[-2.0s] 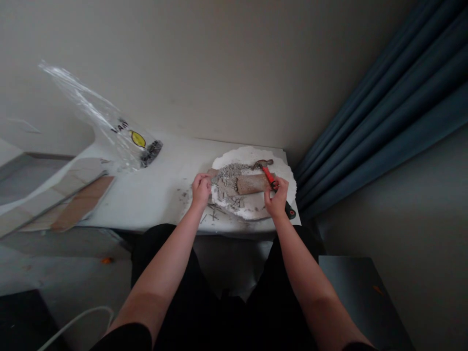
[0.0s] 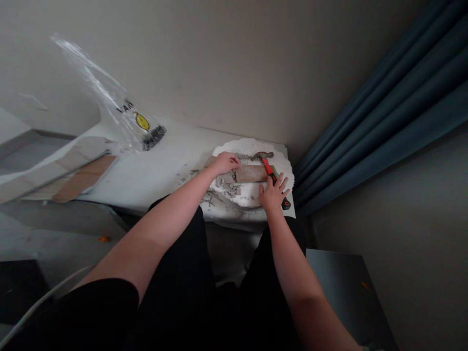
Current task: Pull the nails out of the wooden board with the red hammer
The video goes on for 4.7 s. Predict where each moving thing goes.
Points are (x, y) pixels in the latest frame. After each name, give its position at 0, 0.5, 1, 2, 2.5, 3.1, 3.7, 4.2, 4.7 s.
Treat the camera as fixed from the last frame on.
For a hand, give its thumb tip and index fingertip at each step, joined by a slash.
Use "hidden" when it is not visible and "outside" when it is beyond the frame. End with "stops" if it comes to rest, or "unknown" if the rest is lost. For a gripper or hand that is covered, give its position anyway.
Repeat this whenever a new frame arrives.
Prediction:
red and black claw hammer: (272, 175) (272, 175) (272, 175) (272, 177) (277, 173) (254, 195) (252, 195) (250, 196) (255, 193)
small metal nail: (237, 163) (240, 176) stops
left hand: (240, 166)/(239, 167) (243, 177)/(244, 176) (239, 176)/(237, 175) (239, 177)/(239, 177) stops
right hand: (261, 189)/(269, 178) (262, 191)/(268, 182) (263, 191)/(269, 182) (274, 191)/(278, 183) (278, 190)/(279, 177) (250, 219)/(258, 200) stops

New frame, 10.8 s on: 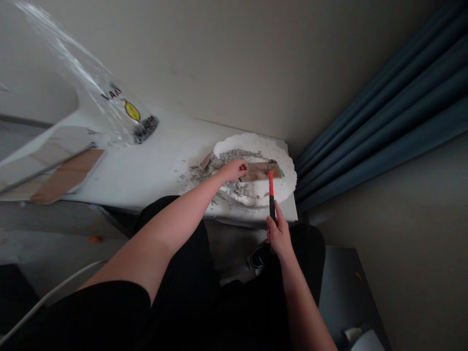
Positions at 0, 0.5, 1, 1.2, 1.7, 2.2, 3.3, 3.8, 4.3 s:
red and black claw hammer: hidden hidden hidden (273, 197) (264, 197) (259, 198) stops

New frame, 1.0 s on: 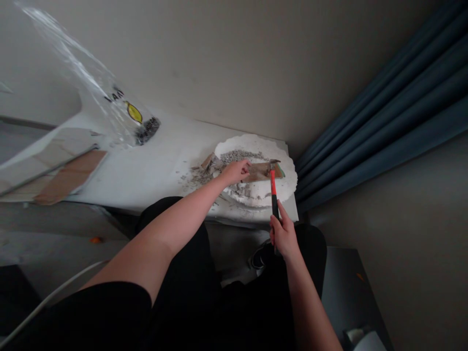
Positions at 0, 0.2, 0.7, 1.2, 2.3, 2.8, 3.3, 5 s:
red and black claw hammer: hidden (274, 197) (265, 197) (260, 199) (260, 200) (260, 200) (260, 200) hidden

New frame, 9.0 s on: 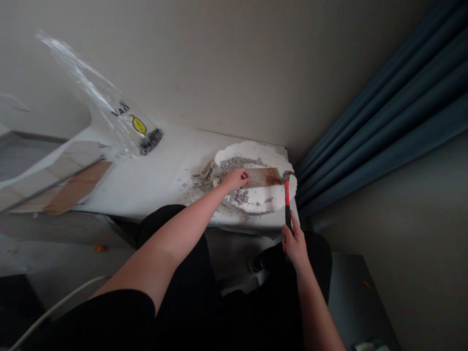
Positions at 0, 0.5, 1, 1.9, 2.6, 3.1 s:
red and black claw hammer: (287, 206) (286, 203) (284, 200) (279, 199) (277, 202) (274, 201)
left hand: (248, 180)/(249, 180) (248, 180)/(249, 180) (247, 183)/(251, 173) stops

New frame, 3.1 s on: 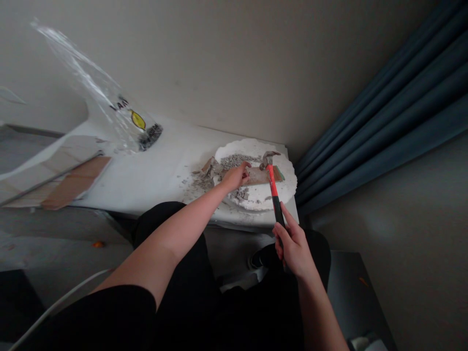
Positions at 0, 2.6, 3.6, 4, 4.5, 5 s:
red and black claw hammer: (275, 198) hidden (263, 202) (260, 204) (279, 202) (279, 204)
small metal nail: (246, 174) (245, 175) (236, 165) hidden hidden hidden
left hand: (248, 179)/(251, 168) (249, 182)/(251, 170) (234, 170)/(236, 160) (226, 170)/(230, 163) (213, 189)/(213, 187) (215, 192)/(213, 186)

